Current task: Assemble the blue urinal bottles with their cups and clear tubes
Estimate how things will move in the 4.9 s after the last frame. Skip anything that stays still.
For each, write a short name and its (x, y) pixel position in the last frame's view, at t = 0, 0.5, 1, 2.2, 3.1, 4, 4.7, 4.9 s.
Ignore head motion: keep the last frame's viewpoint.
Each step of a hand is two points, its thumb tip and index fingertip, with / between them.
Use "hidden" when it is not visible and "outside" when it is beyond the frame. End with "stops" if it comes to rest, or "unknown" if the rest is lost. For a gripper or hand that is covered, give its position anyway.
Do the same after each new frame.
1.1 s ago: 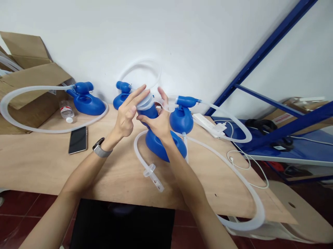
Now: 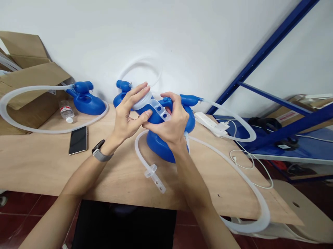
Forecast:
blue urinal cup with handle: (152, 114) (145, 112) (141, 115) (137, 117) (118, 128) stops
clear corrugated tube: (260, 199) (260, 199) (260, 199) (260, 199) (264, 204) (311, 105) (263, 155) (250, 176)
clear cup lid with strap: (143, 101) (136, 109) (136, 108) (141, 113) hidden hidden hidden hidden
left hand: (151, 113)/(150, 87) (150, 115)/(148, 97) (143, 111)/(145, 107) (143, 122)/(148, 105) (145, 168)/(151, 158) (123, 99)/(125, 91) (146, 121)/(149, 117) (148, 124)/(149, 117)
right hand: (141, 116)/(158, 96) (135, 119)/(146, 102) (144, 113)/(148, 106) (150, 105)/(151, 106) (174, 134)/(176, 129) (149, 131)/(148, 117) (149, 133)/(146, 122) (150, 134)/(146, 124)

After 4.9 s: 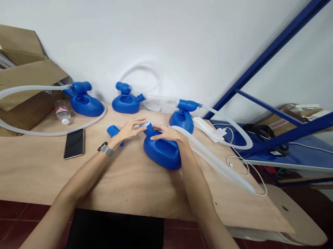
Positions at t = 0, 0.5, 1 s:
clear corrugated tube: (250, 188) (226, 183) (215, 180)
right hand: (149, 140)/(146, 128) (148, 140)/(145, 131) (150, 139)/(149, 115)

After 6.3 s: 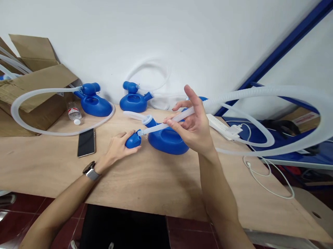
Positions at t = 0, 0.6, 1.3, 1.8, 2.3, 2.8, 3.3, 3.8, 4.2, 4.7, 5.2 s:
blue urinal cup with handle: (133, 140) (132, 140) (132, 138) (135, 141) (132, 140) (135, 141) (136, 135) (135, 135) (131, 136) (127, 128) (127, 128)
clear corrugated tube: (327, 114) (309, 107) (305, 104) (314, 121) (303, 108) (299, 123) (318, 112) (315, 123) (300, 97) (300, 134) (300, 135)
clear cup lid with strap: hidden hidden hidden hidden hidden hidden (121, 138) (118, 138) (114, 139) (111, 132) (111, 132)
left hand: (138, 146)/(134, 132) (138, 146)/(134, 130) (139, 143)/(128, 131) (143, 146)/(138, 133) (138, 146)/(135, 133) (139, 148)/(136, 137) (138, 145)/(125, 123) (137, 142)/(126, 129) (136, 146)/(119, 128) (128, 133)/(118, 121) (126, 132)/(119, 122)
right hand: (167, 124)/(184, 88) (164, 123)/(181, 86) (154, 125)/(155, 119) (150, 122)/(156, 124) (153, 120)/(152, 134) (143, 130)/(144, 141) (176, 107)/(171, 126) (174, 114)/(168, 129) (163, 113)/(161, 128) (143, 132)/(141, 127) (145, 132)/(142, 126)

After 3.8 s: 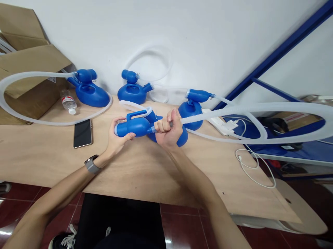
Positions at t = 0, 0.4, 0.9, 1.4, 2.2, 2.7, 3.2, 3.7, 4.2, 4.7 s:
blue urinal cup with handle: (134, 127) (130, 127) (125, 119) (125, 119) (126, 121) (123, 121) (124, 120) (124, 121) (127, 121) (121, 118)
clear corrugated tube: (328, 116) (314, 90) (302, 128) (302, 130) (301, 119) (288, 147) (283, 156) (296, 136) (298, 138) (277, 127)
clear cup lid with strap: (116, 129) (112, 130) (109, 122) (108, 123) (111, 125) (109, 126) (109, 126) (109, 125) (111, 125) (106, 122)
left hand: (136, 133)/(125, 120) (134, 137)/(118, 118) (126, 124)/(116, 112) (125, 123)/(117, 112) (126, 124)/(119, 116) (128, 127)/(113, 115) (128, 127)/(112, 114) (127, 126)/(115, 114) (128, 127)/(118, 115) (123, 121)/(109, 110)
right hand: (177, 104)/(169, 121) (164, 103)/(162, 120) (143, 123)/(141, 118) (145, 123)/(142, 117) (145, 123)/(145, 119) (143, 122)/(145, 120) (144, 119)/(144, 116) (144, 122)/(141, 121) (144, 125)/(145, 124) (163, 115)/(165, 108)

